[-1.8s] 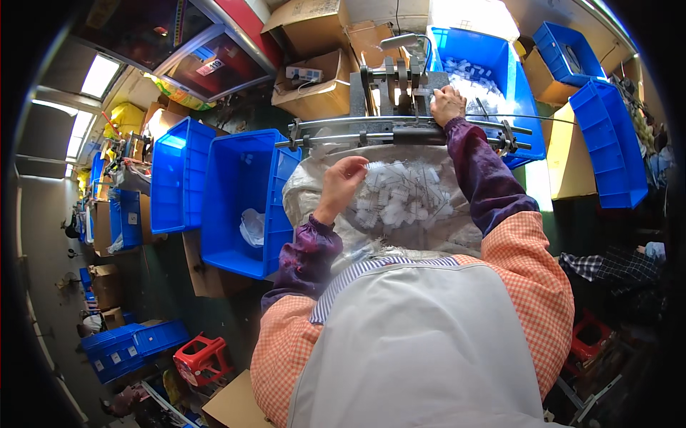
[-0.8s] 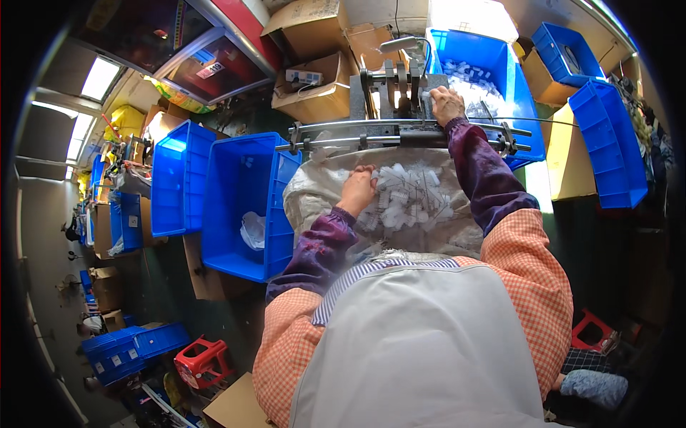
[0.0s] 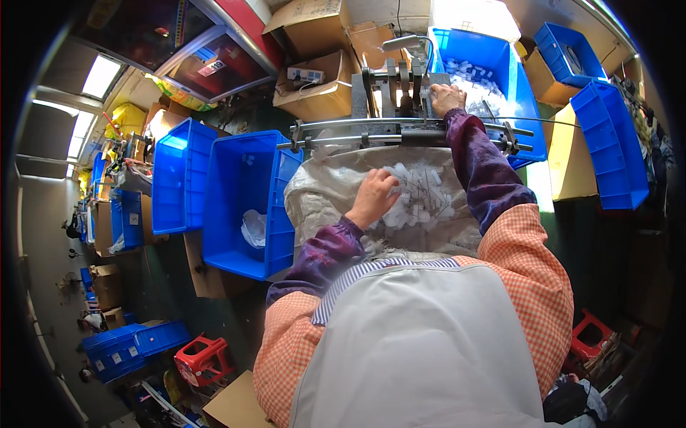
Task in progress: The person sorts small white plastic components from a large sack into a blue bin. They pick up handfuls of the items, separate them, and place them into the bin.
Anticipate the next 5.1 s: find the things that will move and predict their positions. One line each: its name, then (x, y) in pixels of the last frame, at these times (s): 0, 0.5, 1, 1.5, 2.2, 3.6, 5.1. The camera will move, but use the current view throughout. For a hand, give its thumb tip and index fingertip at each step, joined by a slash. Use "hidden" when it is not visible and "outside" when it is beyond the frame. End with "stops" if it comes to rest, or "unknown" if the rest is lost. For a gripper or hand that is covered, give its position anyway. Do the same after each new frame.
small white wire-stem brush: (426, 93) (422, 101) (433, 101) (476, 75) hidden hidden hidden
small white wire-stem brush: hidden hidden (394, 192) (404, 180) (435, 95) (422, 100) hidden
small white wire-stem brush: hidden hidden hidden hidden hidden (401, 166) (431, 96)
left hand: (396, 194)/(396, 182) (401, 200)/(403, 192) (387, 191)/(388, 187) (379, 185)/(383, 180) (387, 182)/(395, 167) (387, 185)/(391, 175) (403, 169)/(396, 156)
right hand: (430, 96)/(432, 90) (423, 102)/(426, 96) (435, 102)/(436, 96) (480, 89)/(479, 78) (439, 101)/(435, 97) (423, 103)/(427, 97) (433, 99)/(434, 95)

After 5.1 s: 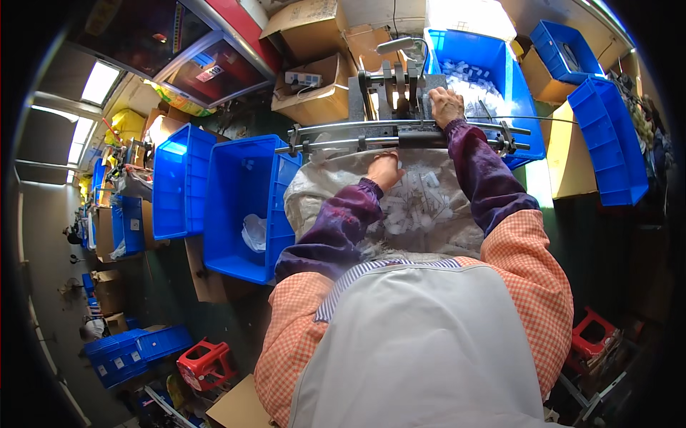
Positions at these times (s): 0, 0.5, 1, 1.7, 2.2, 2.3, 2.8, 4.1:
small white wire-stem brush: hidden hidden hidden (379, 169) (418, 154) (420, 144) (425, 97) (423, 96)
left hand: (402, 171)/(395, 158) (395, 169)/(397, 161) (396, 179)/(396, 167) (392, 165)/(390, 159) (408, 154)/(408, 147) (412, 157)/(406, 146) (399, 182)/(396, 172) (398, 182)/(393, 172)
right hand: (431, 101)/(432, 97) (425, 98)/(426, 93) (427, 104)/(431, 99) (440, 101)/(441, 97) (427, 145)/(418, 134) (423, 143)/(415, 134) (429, 99)/(428, 94) (423, 97)/(426, 93)

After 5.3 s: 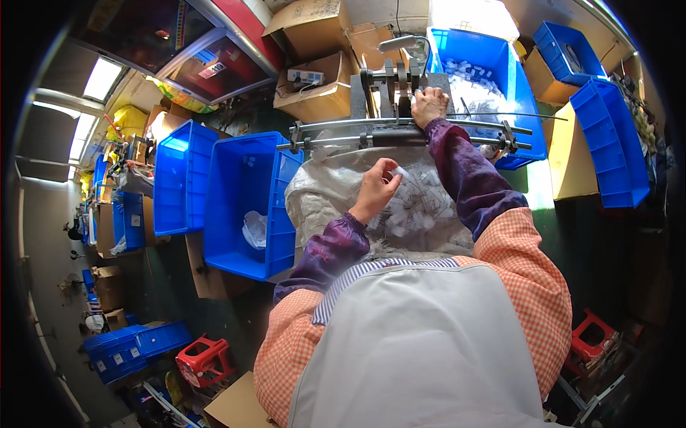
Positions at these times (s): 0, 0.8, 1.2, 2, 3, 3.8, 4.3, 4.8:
small white wire-stem brush: (415, 101) (455, 82) hidden hidden hidden hidden hidden hidden
small white wire-stem brush: (398, 172) (404, 158) (416, 145) (423, 94) (412, 102) hidden hidden hidden
small white wire-stem brush: hidden hidden hidden hidden hidden (406, 158) (427, 97) (421, 93)
left hand: (400, 176)/(395, 167) (401, 161)/(395, 155) (411, 154)/(402, 140) (385, 180)/(384, 171) (384, 177)/(390, 167) (400, 159)/(401, 153) (385, 192)/(381, 180) (381, 183)/(378, 176)
right hand: (415, 103)/(418, 96) (454, 87)/(458, 82) (422, 142)/(413, 135) (426, 95)/(425, 91) (413, 102)/(417, 97) (429, 135)/(419, 119) (430, 96)/(429, 93) (427, 94)/(426, 90)

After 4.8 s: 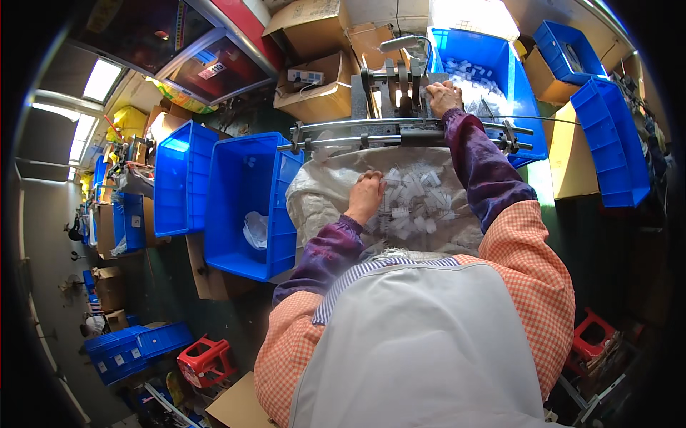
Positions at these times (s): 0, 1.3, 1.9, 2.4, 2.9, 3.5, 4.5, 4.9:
small white wire-stem brush: (424, 93) (438, 101) (427, 102) (471, 67) hidden hidden hidden hidden
small white wire-stem brush: hidden (374, 179) (373, 180) (393, 165) (434, 99) (426, 95) (432, 100) (481, 74)
small white wire-stem brush: hidden hidden hidden hidden hidden hidden (377, 184) (404, 157)
left hand: (384, 183)/(381, 176) (375, 178)/(374, 171) (368, 174)/(369, 171) (384, 163)/(386, 161) (388, 180)/(381, 166) (380, 184)/(378, 173) (377, 161)/(376, 159) (396, 156)/(397, 151)
right hand: (431, 94)/(429, 90) (436, 103)/(441, 97) (429, 103)/(432, 97) (470, 90)/(476, 78) (434, 101)/(432, 98) (429, 95)/(430, 91) (434, 103)/(436, 96) (473, 89)/(476, 79)

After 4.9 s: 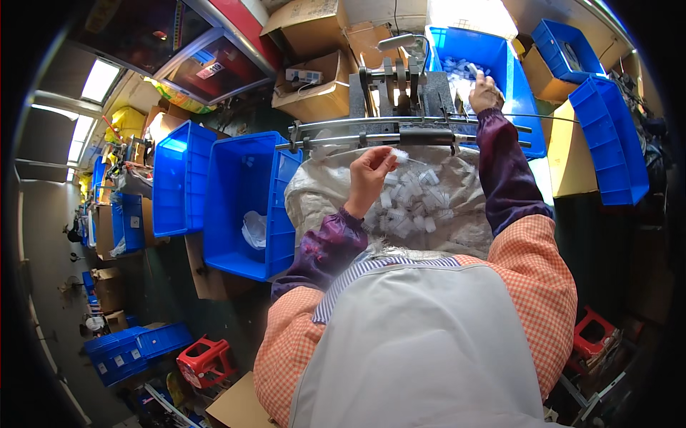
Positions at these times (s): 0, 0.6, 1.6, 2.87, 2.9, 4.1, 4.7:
small white wire-stem brush: (399, 156) (424, 95) (424, 95) (423, 90) (421, 90) (412, 100) (476, 60)
small white wire-stem brush: hidden hidden (361, 178) (362, 179) (363, 179) (379, 171) (398, 160)
left hand: (391, 156)/(391, 150) (387, 185)/(389, 173) (358, 181)/(356, 172) (359, 183)/(356, 173) (359, 183)/(356, 173) (371, 172)/(373, 161) (391, 162)/(392, 150)
right hand: (466, 86)/(469, 76) (429, 95)/(427, 90) (425, 94)/(426, 90) (422, 92)/(420, 89) (422, 92)/(420, 89) (414, 102)/(417, 95) (469, 80)/(476, 66)

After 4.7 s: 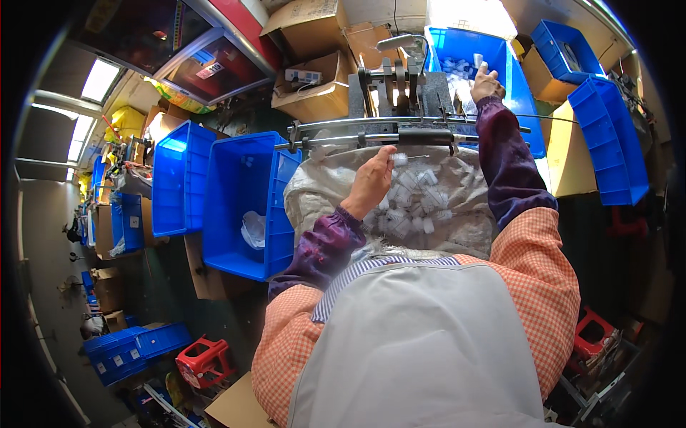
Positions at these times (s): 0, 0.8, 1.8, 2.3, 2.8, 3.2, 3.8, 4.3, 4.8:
small white wire-stem brush: (399, 159) (424, 94) (433, 99) (415, 101) (464, 83) hidden hidden hidden hidden
small white wire-stem brush: hidden hidden (384, 168) (374, 161) (392, 159) (418, 122) (420, 93) stops
left hand: (391, 161)/(393, 149) (396, 187)/(402, 181) (379, 172)/(379, 163) (369, 164)/(366, 155) (386, 161)/(385, 151) (411, 161)/(406, 145) (395, 182)/(394, 180) (397, 185)/(388, 153) (395, 181)/(390, 159)
right hand: (471, 81)/(478, 67) (428, 95)/(428, 92) (430, 103)/(436, 96) (417, 102)/(420, 96) (467, 89)/(475, 77) (427, 122)/(419, 116) (424, 93)/(425, 91) (423, 94)/(424, 90) (433, 97)/(438, 92)

